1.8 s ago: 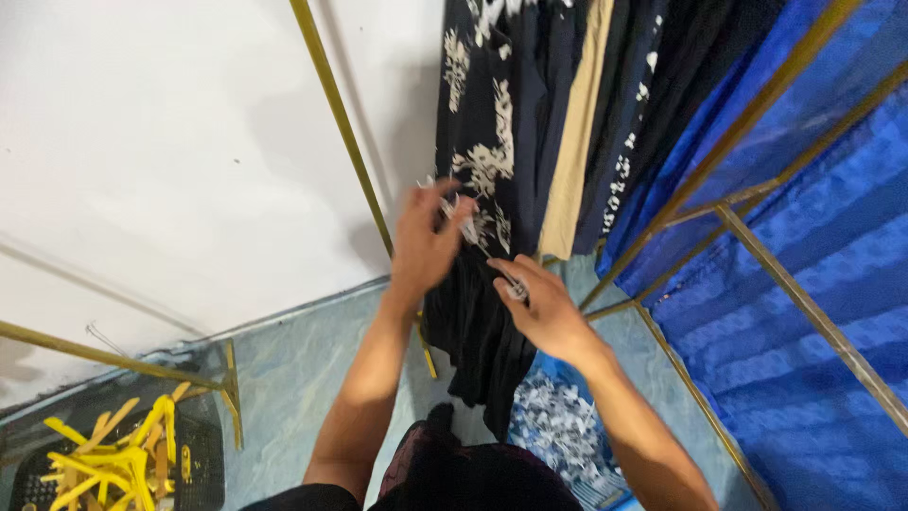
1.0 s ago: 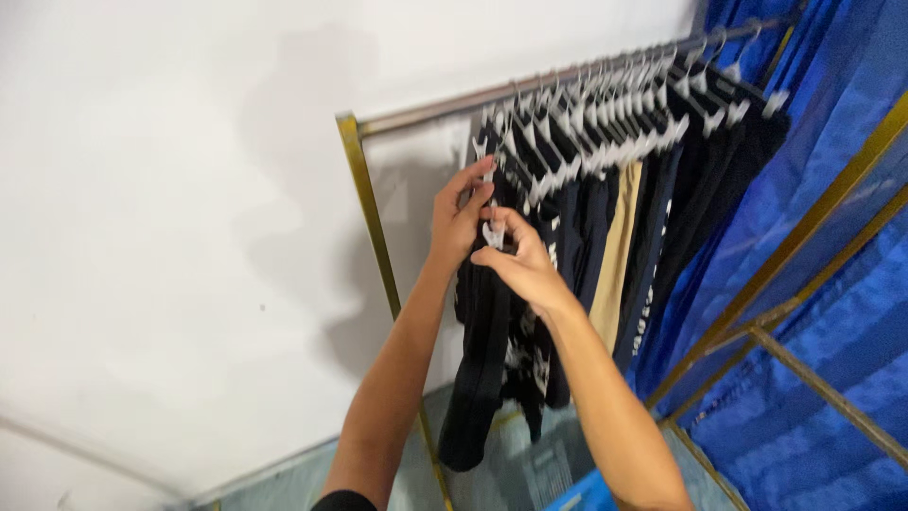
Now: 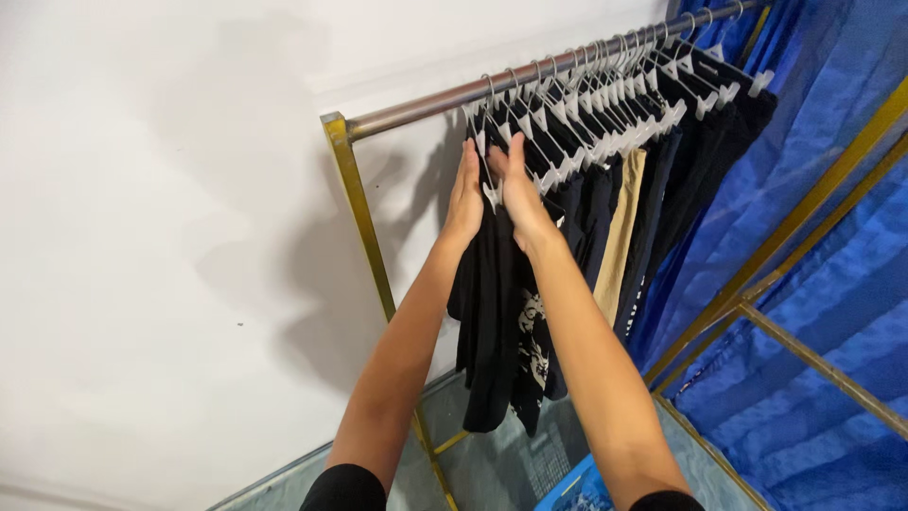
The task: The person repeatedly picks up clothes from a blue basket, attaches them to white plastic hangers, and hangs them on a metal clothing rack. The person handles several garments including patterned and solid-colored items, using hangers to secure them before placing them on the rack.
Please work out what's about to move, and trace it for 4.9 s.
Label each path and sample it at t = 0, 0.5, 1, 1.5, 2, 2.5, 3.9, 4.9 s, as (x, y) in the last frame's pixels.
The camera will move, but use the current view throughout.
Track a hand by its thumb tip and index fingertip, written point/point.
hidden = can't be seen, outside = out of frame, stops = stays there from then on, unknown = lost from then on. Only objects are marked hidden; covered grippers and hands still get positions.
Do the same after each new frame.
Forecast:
black trousers: (487, 312) (487, 308) (470, 295) (453, 272) (430, 266) (430, 266) hidden hidden
left hand: (468, 156)/(467, 138) (463, 169)/(492, 174) (472, 237)/(447, 213) (441, 270)/(437, 258) (429, 340)/(432, 337) (533, 412)/(539, 408) (560, 485)/(559, 480) (549, 490)/(542, 467)
right hand: (520, 137)/(491, 150) (524, 163)/(480, 160) (471, 234)/(463, 228) (461, 271)/(449, 272) (488, 348)/(481, 346) (632, 476)/(619, 468) outside/(559, 507) outside

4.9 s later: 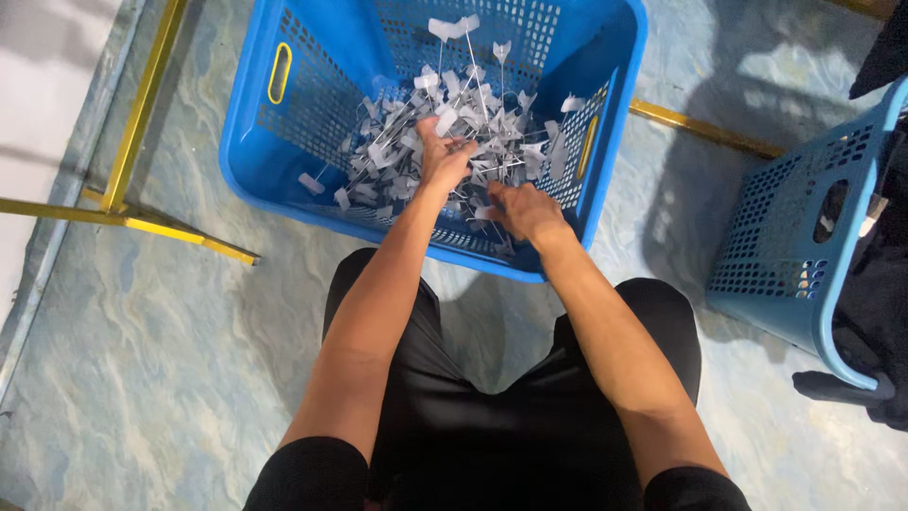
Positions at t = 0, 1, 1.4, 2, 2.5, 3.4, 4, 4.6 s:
white clip hanger: hidden hidden hidden hidden (479, 170) (489, 162) (512, 154) (513, 146)
left hand: (472, 145)/(440, 120) (438, 121)/(445, 125) (438, 137)/(439, 134) (458, 166)/(454, 168) (449, 152)/(455, 148) (443, 162)/(448, 137) (446, 170)/(435, 139) (431, 102)/(435, 115)
right hand: (488, 215)/(495, 197) (507, 182)/(520, 165) (517, 175)/(515, 171) (505, 180)/(504, 167) (484, 186)/(483, 164) (499, 166)/(498, 153) (539, 140)/(526, 145) (589, 155)/(576, 156)

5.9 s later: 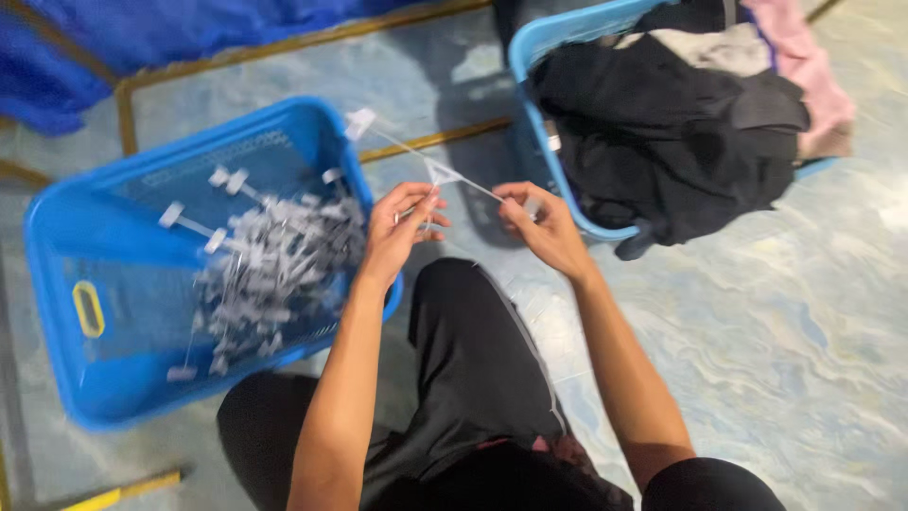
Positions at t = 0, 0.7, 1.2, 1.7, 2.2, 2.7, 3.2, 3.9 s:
white clip hanger: (441, 170) (489, 149) (450, 167) (372, 247) (250, 264) (313, 240) (332, 232) (399, 217)
black buttoned trousers: (617, 128) (602, 123) (552, 189) (493, 241) (454, 222) (479, 256) (467, 247) (477, 237)
left hand: (432, 199)/(436, 192) (526, 165)/(501, 184) (502, 225)/(490, 184) (422, 307)/(419, 244) (336, 282)/(283, 293) (364, 281)/(328, 287) (386, 269)/(345, 277) (411, 237)/(394, 257)
right hand: (506, 203)/(497, 199) (563, 204)/(580, 165) (569, 221)/(585, 198) (427, 203)/(423, 171) (514, 217)/(540, 178) (560, 242)/(546, 234) (454, 271)/(453, 262) (454, 301)/(454, 285)

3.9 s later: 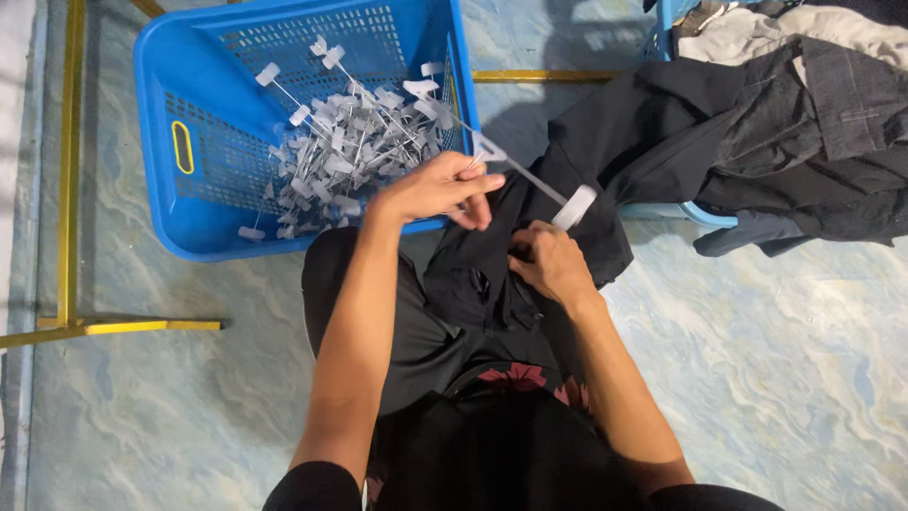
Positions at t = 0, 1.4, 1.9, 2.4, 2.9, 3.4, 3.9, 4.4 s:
white clip hanger: (492, 150) (507, 153) (499, 143) (490, 149) (433, 87) (446, 121) (482, 175) (436, 139)
black buttoned trousers: (553, 199) (564, 191) (565, 183) (566, 177) (549, 146) (554, 155) (553, 152) (566, 155)
left hand: (498, 178)/(469, 193) (515, 211)/(485, 191) (516, 197)/(482, 182) (519, 189)/(480, 182) (476, 131)/(423, 140) (483, 144)/(443, 164) (508, 250)/(476, 219) (499, 186)/(456, 180)
right hand: (508, 259)/(514, 242) (518, 218)/(531, 197) (519, 218)/(528, 197) (522, 215)/(519, 205) (514, 230)/(511, 223) (515, 262)/(524, 219) (509, 235)/(512, 221) (525, 207)/(531, 200)

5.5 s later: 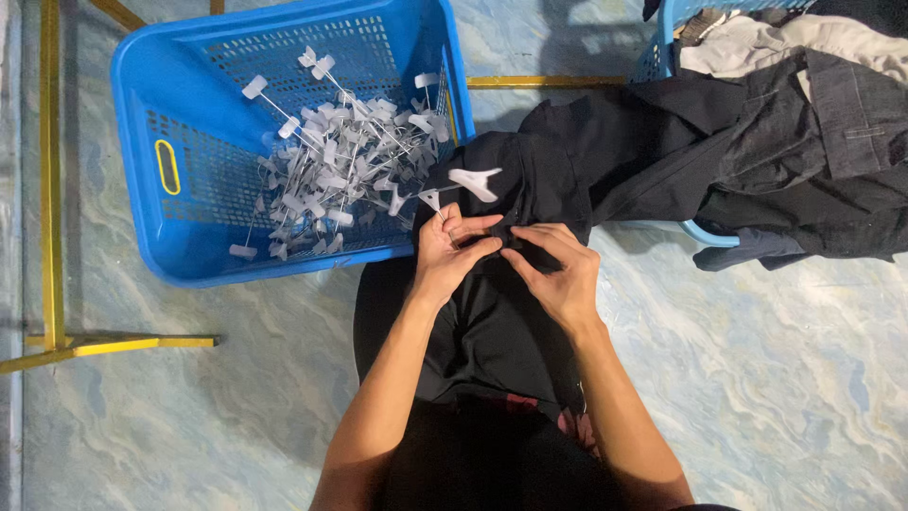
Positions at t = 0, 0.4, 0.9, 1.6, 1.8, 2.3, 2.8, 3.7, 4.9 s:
white clip hanger: (431, 194) (420, 198) (406, 215) (407, 205) (415, 194) (418, 205) (417, 198) (423, 223) hidden
black buttoned trousers: (565, 163) (563, 164) (557, 164) (559, 164) (560, 161) (552, 165) (551, 168) (542, 170) hidden
left hand: (499, 240)/(459, 232) (490, 237)/(452, 234) (478, 245)/(440, 244) (470, 250)/(437, 242) (472, 244)/(436, 238) (476, 244)/(437, 246) (475, 245)/(441, 239) (470, 272)/(448, 234) unknown
right hand: (508, 252)/(518, 228) (512, 243)/(520, 215) (505, 241)/(516, 220) (496, 244)/(510, 222) (494, 244)/(506, 223) (489, 237)/(503, 221) (489, 248)/(482, 233) (503, 241)/(503, 224) unknown

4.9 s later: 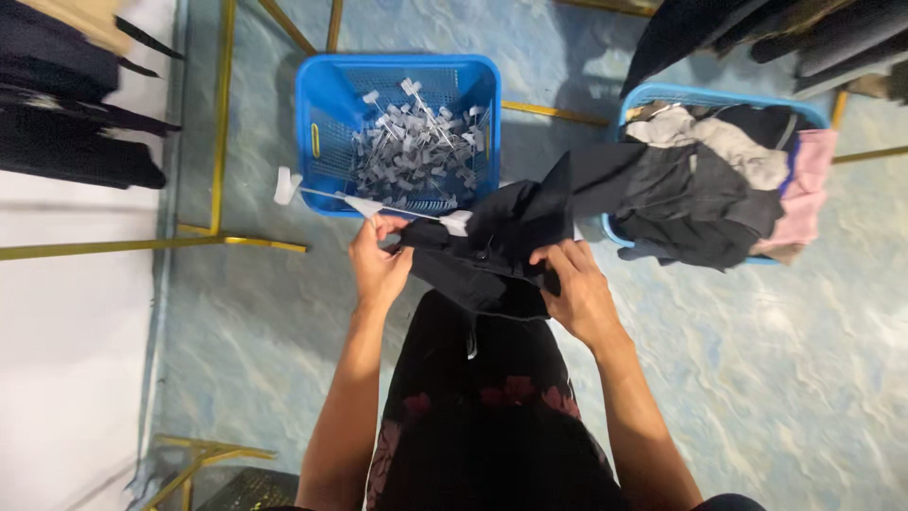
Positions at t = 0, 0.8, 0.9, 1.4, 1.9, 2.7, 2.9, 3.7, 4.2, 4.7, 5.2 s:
white clip hanger: (366, 204) (212, 148) (212, 141) (250, 134) (268, 140) (185, 190) (309, 212) (382, 274) (394, 274) (343, 290) (360, 309)
black buttoned trousers: (504, 248) (479, 251) (473, 253) (468, 254) (477, 232) (465, 256) (448, 294) (504, 357) (466, 362) (460, 325) (463, 319)
left hand: (409, 238)/(393, 229) (345, 209)/(283, 225) (344, 232)/(265, 228) (343, 230)/(271, 215) (372, 228)/(286, 220) (220, 210)/(258, 257) (325, 239)/(310, 279) (385, 274)/(347, 287) (472, 262)/(474, 208) (454, 254)/(434, 223) (436, 248)/(435, 224)
right hand: (544, 292)/(537, 260) (611, 229)/(619, 193) (612, 219)/(618, 189) (611, 216)/(579, 207) (580, 211)/(611, 197) (558, 215)/(561, 153) (486, 260)/(523, 129) (488, 292)/(481, 263) (466, 263)/(474, 229) (521, 277)/(494, 212) (516, 277)/(496, 225)

